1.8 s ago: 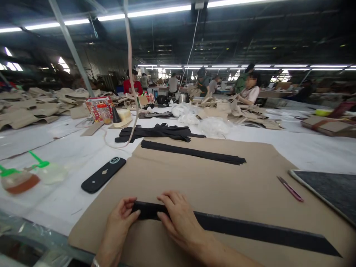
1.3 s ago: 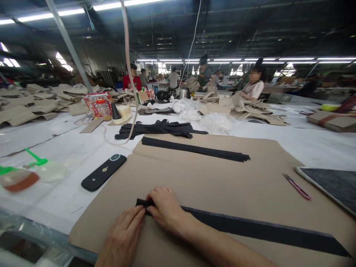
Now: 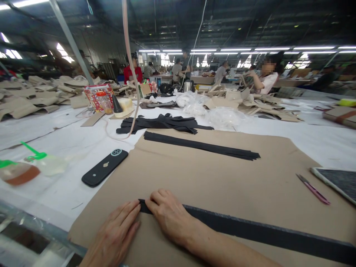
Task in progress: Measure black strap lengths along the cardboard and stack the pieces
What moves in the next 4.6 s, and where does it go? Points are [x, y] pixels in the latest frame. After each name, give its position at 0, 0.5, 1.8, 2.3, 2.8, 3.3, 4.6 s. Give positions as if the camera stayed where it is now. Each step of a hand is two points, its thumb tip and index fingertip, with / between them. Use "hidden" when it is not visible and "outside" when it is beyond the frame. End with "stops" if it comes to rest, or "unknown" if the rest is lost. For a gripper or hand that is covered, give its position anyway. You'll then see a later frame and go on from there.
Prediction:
black fabric strap: [236, 227] [232, 226] [241, 224] [246, 226] [235, 225] [222, 225] [245, 234]
left hand: [136, 224]/[143, 207] [134, 222]/[142, 205] [146, 222]/[155, 203] [144, 222]/[154, 203] unknown
right hand: [152, 209]/[147, 208] [150, 209]/[141, 205] [177, 214]/[177, 213] [201, 219]/[199, 219] [218, 225]/[217, 225] [238, 231]/[239, 232] [288, 248]/[284, 246]

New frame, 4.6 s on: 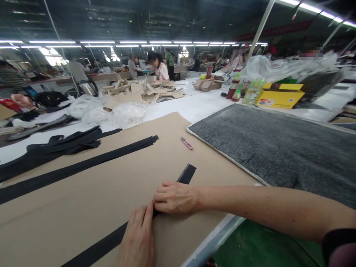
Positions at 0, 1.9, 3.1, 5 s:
black fabric strap: [123, 234] [175, 197] [149, 215] [69, 168]
left hand: [139, 229]/[152, 203] [156, 213]/[171, 196] outside unknown
right hand: [159, 209]/[162, 207] [207, 171]/[197, 169] [172, 226]/[157, 201] [140, 144]/[137, 141]

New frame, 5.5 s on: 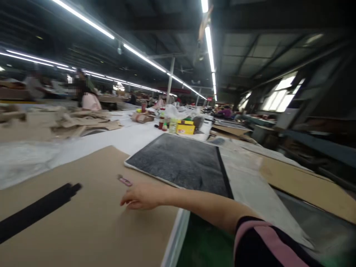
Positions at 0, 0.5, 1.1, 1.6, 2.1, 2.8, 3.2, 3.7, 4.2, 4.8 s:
black fabric strap: [224, 172] [224, 172] [235, 174] [246, 162] [260, 145] outside outside outside outside outside
right hand: [133, 204]/[127, 203] [240, 202]/[233, 200] [244, 211]/[241, 213] [289, 157]/[286, 157] [286, 127]/[286, 125] unknown

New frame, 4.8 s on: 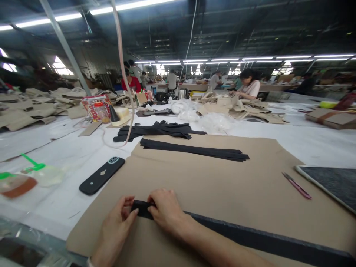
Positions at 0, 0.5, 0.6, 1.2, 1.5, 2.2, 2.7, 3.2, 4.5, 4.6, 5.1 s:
black fabric strap: [231, 232] [226, 229] [225, 230] [224, 229] [224, 229] [221, 228] [224, 228] [230, 229] [231, 228] [231, 228] [235, 229]
left hand: [139, 207]/[135, 199] [136, 224]/[142, 208] [135, 224]/[141, 208] [134, 223]/[139, 207] [132, 223]/[139, 207] [130, 223]/[138, 206] [126, 225]/[137, 207] [128, 221]/[137, 203] [133, 216]/[149, 205] stops
right hand: [151, 207]/[148, 206] [148, 206]/[144, 204] [148, 205]/[143, 204] [149, 208]/[143, 209] [145, 211]/[142, 209] [146, 210]/[138, 205] [148, 210]/[136, 197] [152, 208]/[152, 210] [162, 217]/[161, 215] [165, 218]/[163, 216] [183, 222]/[180, 222]

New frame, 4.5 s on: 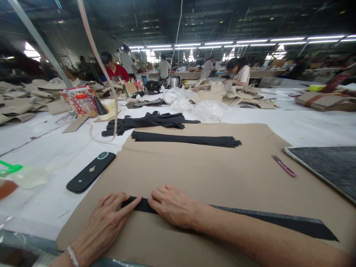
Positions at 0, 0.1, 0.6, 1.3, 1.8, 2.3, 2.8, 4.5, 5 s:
black fabric strap: [222, 211] [223, 211] [226, 212] [220, 215] [215, 216] [205, 217] [205, 218] [248, 231] [252, 233]
left hand: [126, 209]/[142, 197] [126, 209]/[143, 198] [124, 210]/[142, 199] [151, 220]/[163, 202] [150, 217]/[169, 202] [186, 219]/[196, 204] [180, 224]/[197, 209] unknown
right hand: [155, 207]/[154, 206] [158, 208]/[157, 206] [177, 210]/[173, 210] [179, 212]/[180, 212] [208, 218]/[203, 216] [213, 219]/[209, 217] [224, 224]/[221, 223] [301, 249]/[290, 244] outside/[324, 252]

